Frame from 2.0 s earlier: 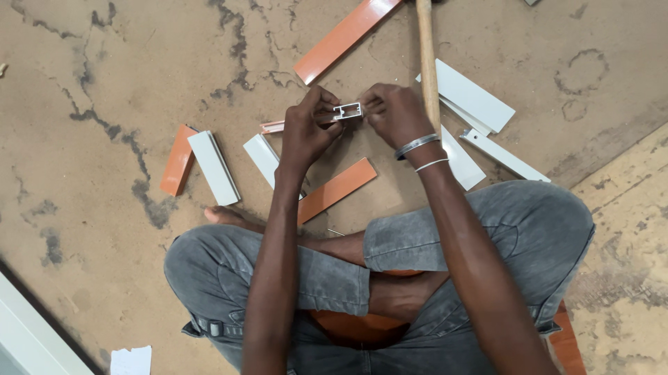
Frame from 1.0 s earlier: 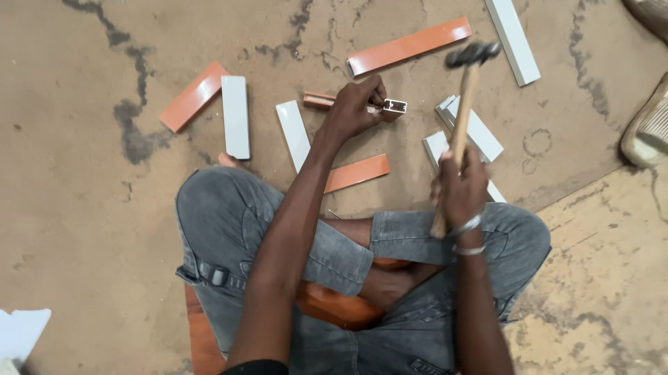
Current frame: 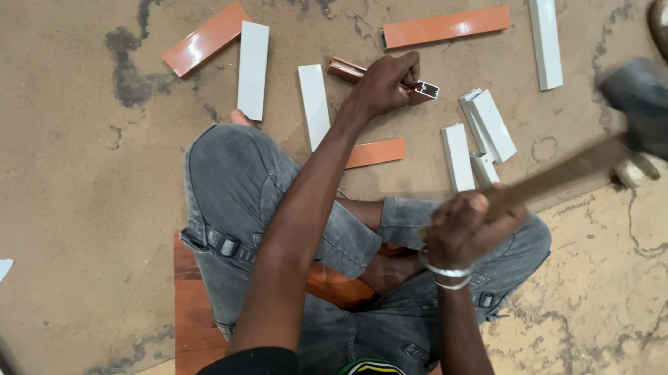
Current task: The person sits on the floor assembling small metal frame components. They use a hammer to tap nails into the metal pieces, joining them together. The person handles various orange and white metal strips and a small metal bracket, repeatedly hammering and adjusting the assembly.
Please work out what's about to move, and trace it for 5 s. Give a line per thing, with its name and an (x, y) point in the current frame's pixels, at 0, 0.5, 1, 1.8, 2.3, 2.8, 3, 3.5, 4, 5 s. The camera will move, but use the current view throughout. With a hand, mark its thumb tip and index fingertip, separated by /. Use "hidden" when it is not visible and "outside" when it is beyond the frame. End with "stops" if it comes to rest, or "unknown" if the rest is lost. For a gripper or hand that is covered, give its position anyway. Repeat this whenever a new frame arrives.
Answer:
ball-peen hammer with wooden handle: (558, 175) (516, 140) (455, 143) (477, 107) (442, 123) stops
short orange hollow metal profile: (424, 92) (426, 93) (426, 97) (427, 97) (430, 95) (468, 80) (464, 81) (463, 81) stops
orange metal channel strip: (369, 78) (372, 77) (372, 83) (373, 85) (374, 90) stops
left hand: (408, 94)/(411, 77) (410, 96)/(411, 79) (410, 98)/(410, 81) (411, 100)/(412, 81) (406, 102)/(410, 82) (395, 99)/(410, 83) stops
right hand: (475, 198)/(482, 194) (459, 182)/(464, 174) (434, 171)/(438, 164) (463, 124)/(477, 123) (422, 105)/(425, 88) (457, 97)/(468, 79) (451, 98)/(461, 82) (447, 99)/(457, 82) (444, 102)/(455, 85) (443, 103)/(451, 87)

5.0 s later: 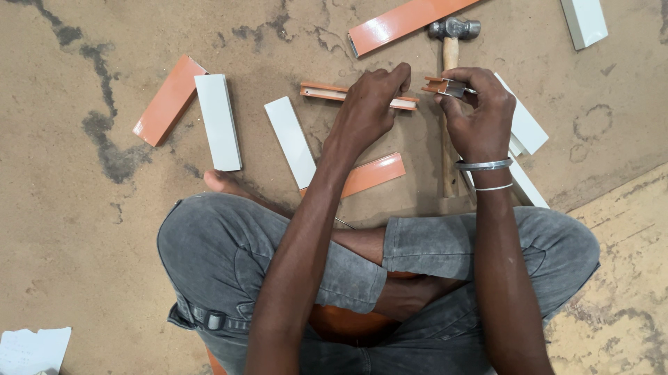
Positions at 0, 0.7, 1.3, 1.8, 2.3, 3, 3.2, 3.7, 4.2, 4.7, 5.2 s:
short orange hollow metal profile: (445, 86) (444, 88) (454, 96) (452, 96) (447, 99) (404, 108) (413, 105) stops
orange metal channel strip: (359, 97) (359, 94) (365, 93) (331, 62) outside (282, 32) stops
left hand: (387, 104)/(397, 89) (386, 101)/(398, 85) (371, 96)/(395, 81) (325, 52)/(348, 40) outside outside outside (313, 372)/(274, 334) (293, 365)/(256, 309) (264, 315)/(228, 264) (238, 295)/(208, 259)
right hand: (440, 96)/(446, 76) (439, 98)/(447, 75) (445, 104)/(455, 83) (444, 107)/(454, 86) (441, 109)/(450, 88) (403, 120)/(410, 95) (405, 120)/(412, 82) (419, 279)/(439, 252) (424, 262)/(449, 230) (428, 233)/(454, 204) (465, 231)/(490, 213)

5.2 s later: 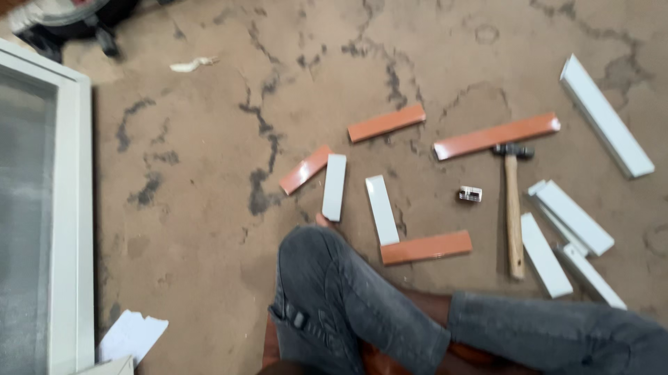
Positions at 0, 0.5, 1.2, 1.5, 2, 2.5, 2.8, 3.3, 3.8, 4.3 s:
short orange hollow metal profile: (470, 194) (470, 194) (470, 194) (470, 194) (470, 194) (470, 194) (470, 194) (470, 194) (503, 186) (490, 193)
thick white metal profile: (334, 186) (334, 186) (334, 186) (337, 187) (337, 177) (350, 158) (377, 162) (423, 183) (441, 193) (434, 193)
left hand: (359, 240)/(343, 220) (361, 246)/(348, 229) (361, 161)/(344, 149) (342, 176)/(329, 157) (337, 175)/(323, 148) (358, 163)/(339, 134) (387, 156)/(359, 132) (431, 176)/(397, 149) (446, 184)/(419, 160) (421, 217)/(425, 195)
right hand: (509, 238)/(524, 221) (536, 269)/(554, 248) (454, 231)/(454, 222) (458, 225)/(459, 217) (458, 226)/(459, 218) (456, 226)/(457, 218) (463, 223)/(464, 214) (467, 214)/(474, 182) (479, 200)/(481, 190) (474, 201)/(479, 193)

